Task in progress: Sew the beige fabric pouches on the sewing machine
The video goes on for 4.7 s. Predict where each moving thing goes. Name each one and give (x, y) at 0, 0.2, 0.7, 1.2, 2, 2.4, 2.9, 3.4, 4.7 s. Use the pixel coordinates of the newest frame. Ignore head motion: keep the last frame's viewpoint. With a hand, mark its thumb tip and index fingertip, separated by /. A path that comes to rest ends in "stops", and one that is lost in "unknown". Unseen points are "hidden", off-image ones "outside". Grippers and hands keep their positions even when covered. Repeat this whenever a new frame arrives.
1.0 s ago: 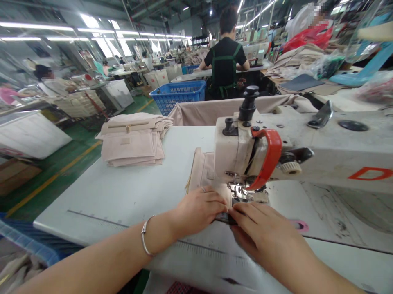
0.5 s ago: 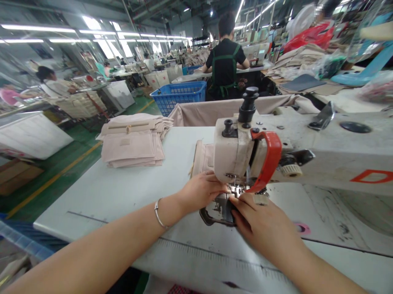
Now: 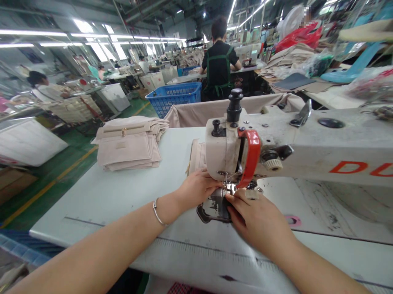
beige fabric zipper pouch: (200, 160) (198, 163) (192, 207) (192, 207) (192, 188) (193, 185) (193, 187) (193, 186) (190, 179)
left hand: (219, 186)/(225, 188) (220, 187)/(225, 190) (223, 249)/(227, 220) (228, 240)/(235, 228) (220, 208)/(227, 204) (216, 201)/(223, 197) (219, 210)/(226, 204) (215, 216)/(226, 208) (223, 200)/(226, 203)
right hand: (232, 207)/(226, 199) (232, 208)/(226, 199) (242, 215)/(229, 211) (241, 218)/(226, 211) (250, 203)/(241, 203) (246, 206)/(243, 211) (236, 217)/(233, 216) (240, 213)/(239, 219) (237, 206)/(227, 202)

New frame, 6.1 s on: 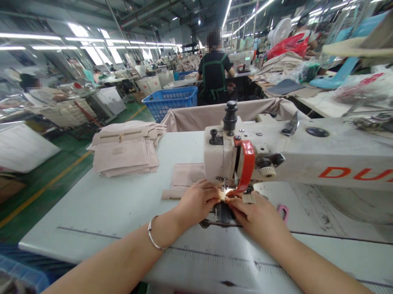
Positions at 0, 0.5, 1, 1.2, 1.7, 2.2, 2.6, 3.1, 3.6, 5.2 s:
beige fabric zipper pouch: (190, 179) (185, 208) outside outside outside outside outside outside outside hidden
left hand: (219, 198)/(223, 199) (217, 276)/(215, 222) (157, 263)/(164, 261) (153, 280)/(162, 270) outside/(149, 284) outside/(150, 277) outside/(151, 286) outside outside unknown
right hand: (235, 203)/(227, 202) (243, 212)/(228, 207) (193, 274)/(202, 289) (194, 287)/outside outside outside/(207, 283) outside/(198, 280) outside (203, 292)/(198, 281) unknown

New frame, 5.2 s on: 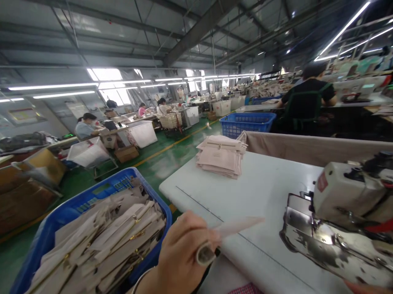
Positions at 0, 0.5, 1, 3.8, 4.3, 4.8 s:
beige fabric zipper pouch: (224, 234) (223, 225) (276, 279) (218, 147) stops
beige fabric zipper pouch: hidden hidden hidden (256, 233) (312, 279) (322, 293)
left hand: (212, 240)/(218, 240) (224, 263)/(238, 274) (259, 259)/(264, 256) (277, 233)/(271, 224) (316, 241)/(309, 238) (326, 259)/(314, 252)

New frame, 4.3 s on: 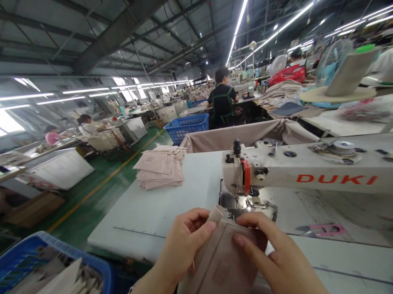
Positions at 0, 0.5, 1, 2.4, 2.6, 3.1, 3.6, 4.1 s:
beige fabric zipper pouch: (222, 257) (226, 266) (206, 272) (212, 211) stops
left hand: (219, 224)/(220, 221) (223, 236)/(221, 233) (220, 232)/(220, 231) (234, 209)/(241, 208) (234, 208)/(241, 207) (241, 238)/(245, 220) (234, 228)/(244, 219) (241, 229)/(249, 223)
right hand: (242, 236)/(240, 229) (241, 242)/(242, 249) (242, 259)/(223, 261) (248, 230)/(236, 221) (248, 229)/(236, 221) (275, 227)/(252, 219) (254, 229)/(253, 229) (249, 238)/(247, 241)

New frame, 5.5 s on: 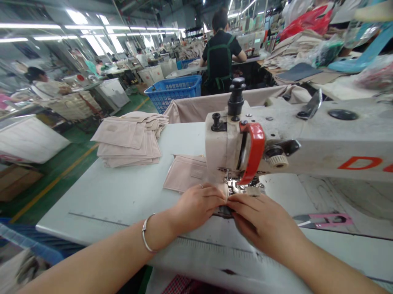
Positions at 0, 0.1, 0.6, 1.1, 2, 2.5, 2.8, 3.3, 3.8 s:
beige fabric zipper pouch: (193, 175) (192, 171) (193, 163) (189, 204) (209, 235) (207, 234) (208, 233) (221, 223) (210, 223)
left hand: (221, 203)/(229, 204) (220, 199)/(229, 200) (219, 182)/(224, 185) (221, 191)/(224, 193) (218, 209)/(233, 206) (226, 209)/(231, 209) (227, 208)/(232, 208) (179, 205)/(190, 202) unknown
right hand: (238, 214)/(226, 206) (237, 210)/(225, 200) (235, 206)/(228, 196) (236, 208)/(227, 196) (242, 225)/(229, 223) (237, 232)/(221, 222) (236, 232)/(219, 222) (236, 242)/(220, 224) (234, 288)/(228, 290)

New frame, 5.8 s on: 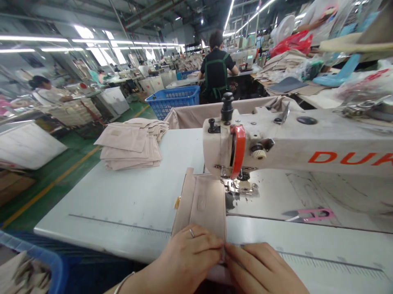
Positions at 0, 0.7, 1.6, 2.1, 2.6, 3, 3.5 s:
beige fabric zipper pouch: (203, 209) (203, 185) (200, 159) (198, 159) (196, 161) (193, 203) (192, 206)
left hand: (218, 261)/(226, 263) (219, 214)/(225, 216) (219, 183)/(221, 185) (218, 183)/(221, 184) (217, 183)/(221, 184) (230, 232)/(228, 212) (225, 234)/(233, 215)
right hand: (236, 276)/(224, 258) (234, 228)/(222, 221) (233, 201)/(225, 193) (232, 201)/(224, 192) (231, 202)/(224, 193) (238, 206)/(226, 200) (242, 215)/(229, 216)

